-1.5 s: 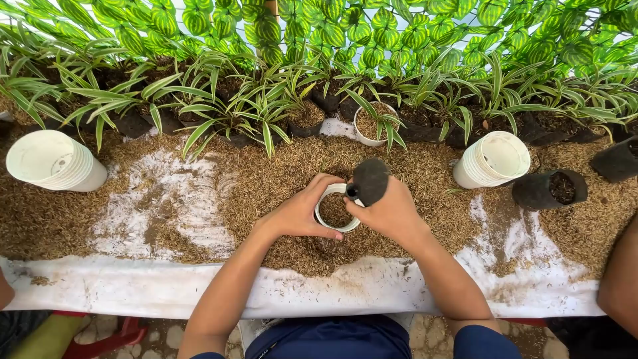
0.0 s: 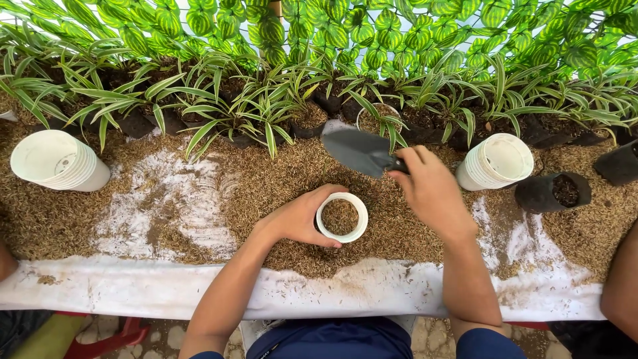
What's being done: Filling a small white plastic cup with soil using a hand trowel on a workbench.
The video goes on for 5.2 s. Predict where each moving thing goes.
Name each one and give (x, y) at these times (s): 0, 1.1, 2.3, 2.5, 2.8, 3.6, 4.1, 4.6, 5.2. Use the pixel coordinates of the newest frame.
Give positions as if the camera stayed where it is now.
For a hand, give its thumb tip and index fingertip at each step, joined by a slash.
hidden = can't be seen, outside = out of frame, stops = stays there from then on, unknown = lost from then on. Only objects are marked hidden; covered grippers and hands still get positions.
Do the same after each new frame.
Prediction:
small white plastic cup: (341, 216) (310, 177) (299, 172) stops
dark hand trowel: (366, 155) (355, 225) (363, 196) (369, 232) (335, 242) (373, 234) (370, 218) (367, 195) (366, 216)
left hand: (340, 248)/(349, 190) (319, 203)/(303, 149) (293, 202)/(286, 143) (290, 201)/(285, 143) (290, 202)/(285, 144) (287, 203)/(285, 144) (289, 203)/(287, 144) (286, 207)/(289, 145) (283, 204)/(289, 145)
right hand: (393, 174)/(396, 162) (382, 237)/(383, 236) (392, 216)/(390, 214) (400, 241)/(403, 236) (356, 252)/(365, 252) (406, 246)/(405, 241) (395, 231)/(400, 230) (394, 205)/(388, 201) (394, 233)/(396, 232)

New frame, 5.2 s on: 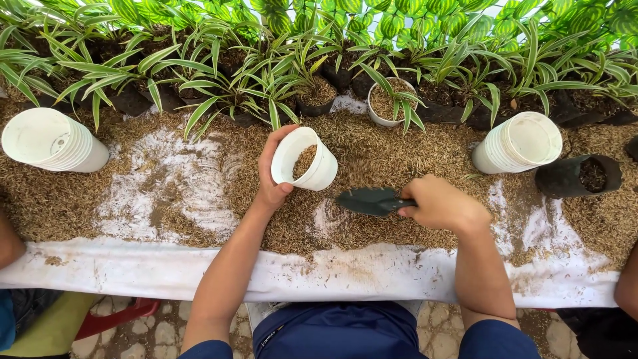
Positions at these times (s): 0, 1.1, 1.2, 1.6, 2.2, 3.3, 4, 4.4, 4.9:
small white plastic cup: (304, 160) (349, 198) (347, 199) (344, 199) (347, 200) (347, 209) (347, 194) stops
dark hand trowel: (375, 201) (392, 168) (396, 146) (391, 173) (384, 180) (402, 170) (382, 171) (381, 170) (383, 164)
left hand: (288, 191)/(295, 126) (344, 233)/(351, 175) (340, 229)/(352, 169) (347, 234)/(355, 172) (349, 234)/(354, 168) (343, 241)/(361, 178) (346, 224)/(355, 164) (352, 226)/(354, 161) (339, 218)/(351, 162)
right hand: (405, 221)/(406, 219) (423, 180)/(422, 161) (422, 163)/(427, 148) (362, 205)/(354, 186) (352, 192)/(356, 196) (365, 185)/(370, 191) (356, 176)/(359, 181) (358, 175)/(360, 185) (354, 171)/(363, 183)

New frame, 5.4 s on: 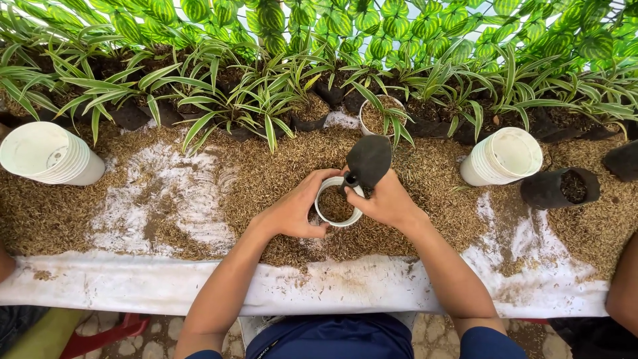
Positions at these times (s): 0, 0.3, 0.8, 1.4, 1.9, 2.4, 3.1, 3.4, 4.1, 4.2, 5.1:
dark hand trowel: (366, 165) (369, 167) (376, 167) (376, 169) (378, 165) (378, 166) (383, 171) (375, 170) (382, 174) (367, 166) (372, 179)
right hand: (343, 182)/(348, 183) (342, 184)/(337, 179) (343, 187)/(340, 172) (343, 188)/(338, 174) (347, 185)/(342, 171) (346, 185)/(342, 169) (347, 185)/(344, 167) (342, 187)/(339, 170) (341, 187)/(342, 170) (340, 188)/(339, 175) (334, 196)/(331, 182)

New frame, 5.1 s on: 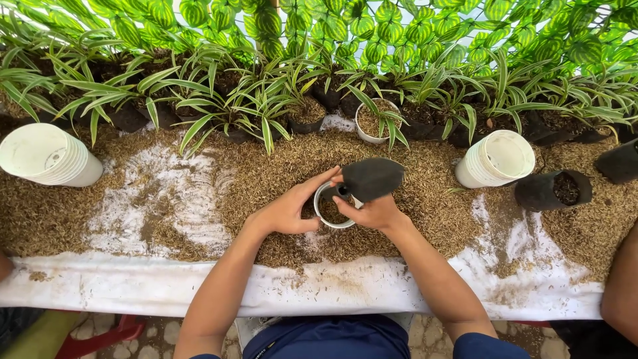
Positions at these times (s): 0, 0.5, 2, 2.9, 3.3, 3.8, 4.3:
small white plastic cup: (337, 204) (337, 205) (291, 188) (303, 250) (327, 228) (335, 213) (328, 241)
dark hand trowel: (368, 181) (368, 189) (338, 230) (336, 207) (375, 190) (375, 173) (369, 214)
left hand: (318, 225)/(342, 170) (325, 229)/(343, 172) (270, 214)/(290, 169) (271, 267)/(314, 238) (309, 255)/(335, 213) (322, 245)/(339, 186) (310, 269)/(346, 221)
right hand: (331, 197)/(328, 183) (333, 206)/(331, 195) (368, 231)/(372, 232) (364, 214)/(358, 205) (405, 196)/(400, 186) (409, 183)/(407, 162) (399, 219)/(395, 222)

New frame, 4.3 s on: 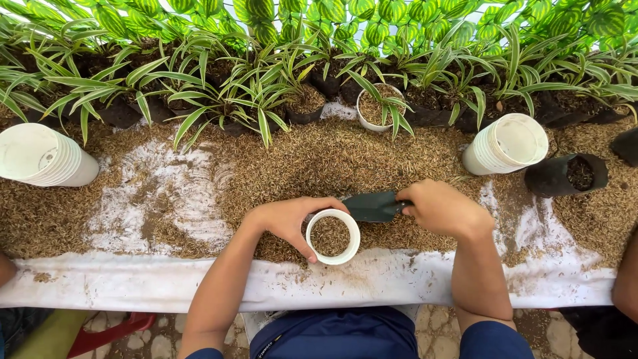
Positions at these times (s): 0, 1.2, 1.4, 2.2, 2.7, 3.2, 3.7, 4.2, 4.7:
small white plastic cup: (332, 236) (336, 201) stops
dark hand trowel: (374, 206) (423, 130) (365, 169) (384, 176) (378, 171) (372, 167) (366, 167) (359, 178) (376, 174)
left hand: (314, 265)/(350, 214) (328, 231)/(345, 168) (337, 233)/(343, 173) (336, 231)/(339, 166) (343, 236)/(338, 165) (340, 232)/(339, 166) (339, 231)/(339, 172) stops
right hand: (405, 212)/(401, 214) (382, 171)/(383, 147) (346, 205)/(340, 184) (352, 185)/(360, 185) (347, 180)/(349, 182) (341, 182)/(345, 182) (339, 177)/(345, 182) (328, 190)/(332, 193) (351, 187)/(352, 188)

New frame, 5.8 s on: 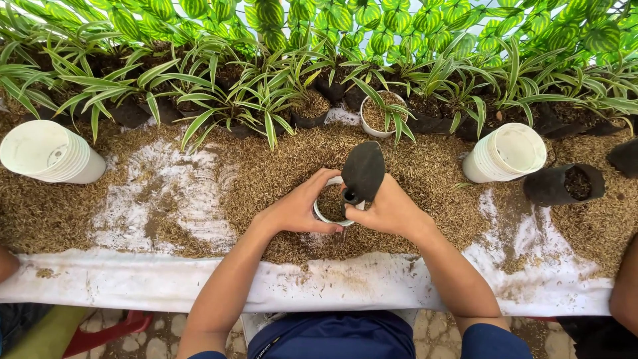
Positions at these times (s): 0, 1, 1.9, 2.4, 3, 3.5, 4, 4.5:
dark hand trowel: (362, 176) (372, 166) (367, 185) (366, 186) (379, 181) (360, 183) (373, 182) (370, 178)
right hand: (343, 204)/(343, 199) (348, 187)/(349, 186) (336, 197)/(340, 195) (341, 201)/(342, 195) (356, 197)/(354, 196) (348, 211)/(341, 204) (351, 202)/(344, 196) (352, 195)/(342, 188)

